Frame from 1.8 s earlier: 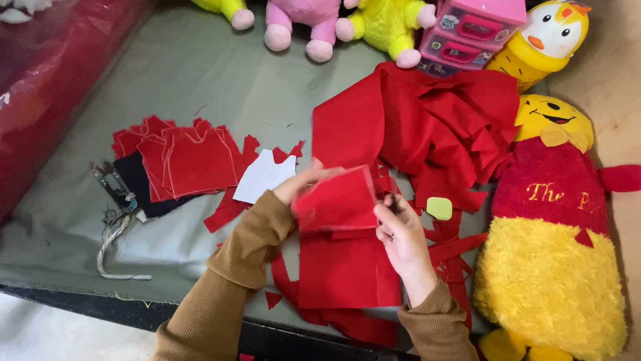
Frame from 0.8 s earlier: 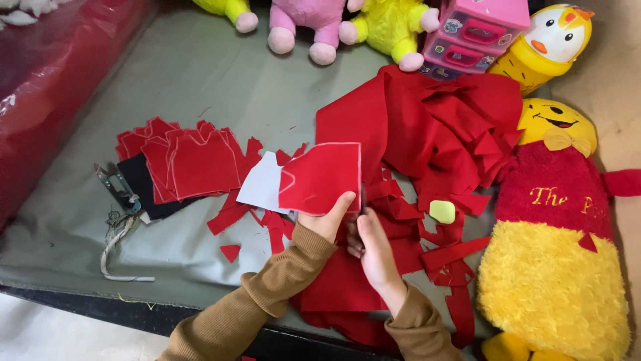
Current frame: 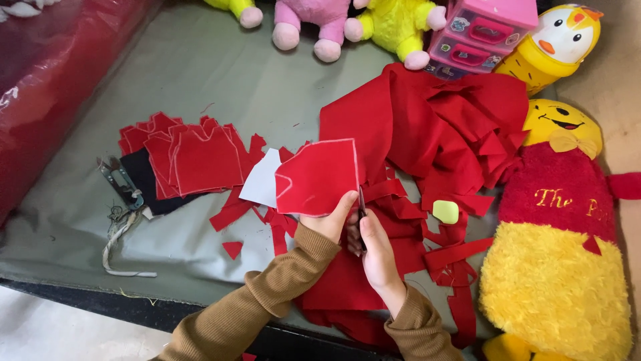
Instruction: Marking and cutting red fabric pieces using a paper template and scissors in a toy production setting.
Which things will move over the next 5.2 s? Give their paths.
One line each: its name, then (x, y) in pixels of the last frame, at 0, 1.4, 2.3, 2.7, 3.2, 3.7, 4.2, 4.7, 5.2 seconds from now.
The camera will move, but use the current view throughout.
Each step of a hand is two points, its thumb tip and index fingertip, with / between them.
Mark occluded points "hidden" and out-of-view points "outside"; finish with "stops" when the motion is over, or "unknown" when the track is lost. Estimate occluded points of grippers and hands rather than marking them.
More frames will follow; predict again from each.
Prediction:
red vest-shaped fabric piece with chalk outline: (319, 178) (329, 188) (327, 189) (325, 188) (325, 189) (326, 189) (325, 189) (334, 191) (338, 194)
small black scissors (thread snips): (362, 205) (370, 203) (367, 203) (366, 204) (367, 203) (368, 203) (370, 203) (375, 202) (379, 202)
left hand: (365, 196)/(329, 190) (374, 208)/(347, 200) (365, 200)/(352, 211) (372, 203)/(345, 202) (376, 205)/(350, 203) (375, 205)/(349, 203) (369, 208)/(358, 208) (367, 210)/(367, 216) (389, 216)/(367, 217)
right hand: (366, 218)/(350, 221) (371, 213)/(353, 213) (368, 209)/(357, 222) (367, 210)/(361, 226) (368, 209)/(365, 228) (370, 209)/(364, 225) (369, 212)/(361, 225) (377, 211)/(366, 220) (381, 212)/(367, 209)

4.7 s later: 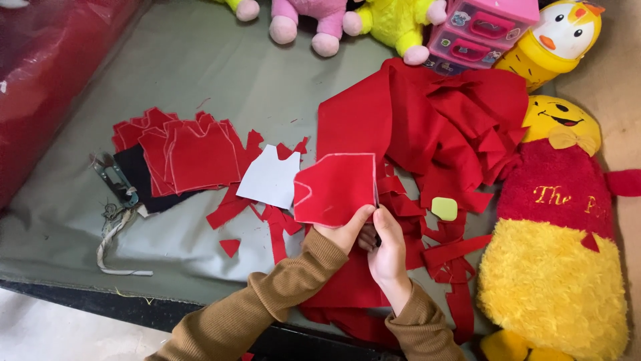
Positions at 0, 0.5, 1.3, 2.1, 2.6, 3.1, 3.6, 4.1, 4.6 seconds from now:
small black scissors (thread snips): (377, 200) (381, 199) (381, 198) (383, 199) (383, 198) (381, 199) (381, 199) (381, 199) (391, 199)
left hand: (369, 208)/(369, 214) (392, 214)/(369, 214) (371, 205)/(340, 197) (380, 210)/(352, 201) (374, 209)/(345, 199) (373, 206)/(344, 197) (373, 206)/(343, 196) (376, 201)/(346, 195) (370, 198)/(340, 192)
right hand: (379, 208)/(368, 218) (383, 210)/(369, 207) (382, 207)/(367, 211) (382, 206)/(368, 210) (382, 204)/(371, 214) (381, 205)/(368, 220) (380, 205)/(370, 218) (381, 205)/(371, 218) (396, 204)/(382, 215)

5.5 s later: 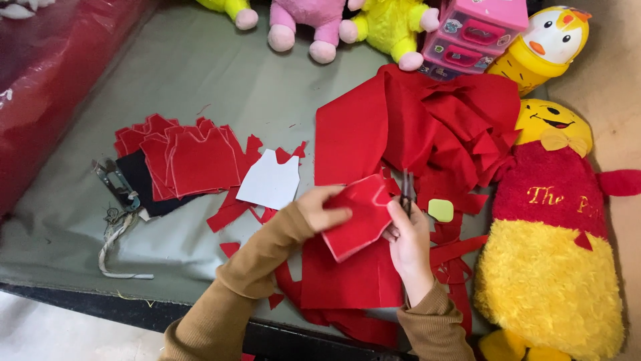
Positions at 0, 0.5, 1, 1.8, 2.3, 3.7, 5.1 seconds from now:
red vest-shaped fabric piece with chalk outline: (358, 218) (370, 175) (337, 167) (335, 166) (336, 168) (342, 173) (344, 187)
small black scissors (thread snips): (407, 196) (412, 203) (385, 195) (366, 200) stops
left hand: (355, 217)/(358, 196) (337, 176)/(353, 160) (356, 188)/(344, 178) (359, 198)/(338, 174) (361, 199)/(341, 176) (368, 204)/(348, 183) (370, 195)/(344, 182)
right hand: (391, 201)/(393, 205) (398, 199)/(398, 208) (379, 203)/(372, 208) (373, 207)/(361, 221) (374, 207)/(368, 225) (374, 206)/(374, 226) (374, 208)/(374, 226)

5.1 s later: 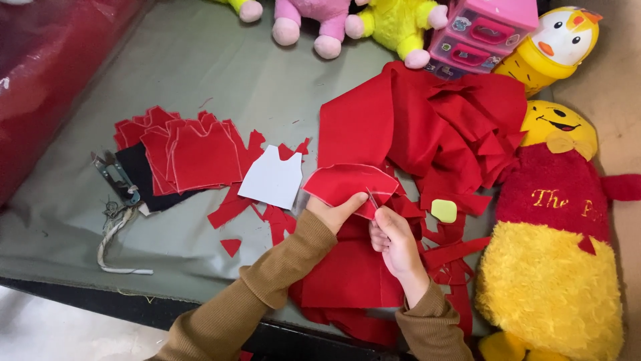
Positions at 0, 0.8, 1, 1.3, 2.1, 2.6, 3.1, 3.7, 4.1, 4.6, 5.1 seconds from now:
left hand: (377, 194)/(349, 180) (377, 195)/(352, 182) (377, 194)/(351, 181) (376, 197)/(351, 185) (374, 201)/(349, 194) (376, 201)/(347, 197) (375, 202)/(348, 196) (366, 195)/(344, 192) (347, 172)/(344, 169) (366, 205)/(354, 187) (365, 204)/(352, 203)

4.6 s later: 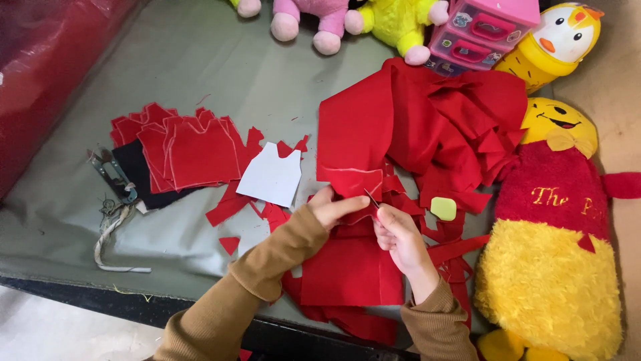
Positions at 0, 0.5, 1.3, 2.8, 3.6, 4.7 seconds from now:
left hand: (367, 203)/(355, 185) (366, 202)/(353, 201) (371, 201)/(359, 204) (365, 199)/(353, 206) (371, 201)/(355, 194) (370, 200)/(351, 193)

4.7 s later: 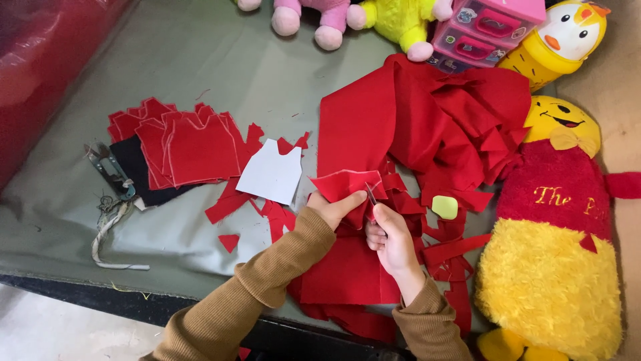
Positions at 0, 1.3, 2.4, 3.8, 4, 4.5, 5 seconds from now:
small black scissors (thread snips): (373, 199) (374, 195) (376, 193) (381, 191) (381, 191) (382, 190) (402, 186)
left hand: (372, 197)/(353, 189) (378, 188)/(353, 183) (375, 197)/(354, 194) (384, 200)/(361, 198) (384, 201)/(361, 198) (385, 203)/(362, 199) (372, 184)/(342, 185)
right hand: (377, 204)/(377, 223) (378, 196)/(375, 217) (381, 198)/(377, 219) (385, 193)/(377, 210) (386, 193)/(377, 210) (389, 192)/(380, 214) (404, 192)/(391, 199)

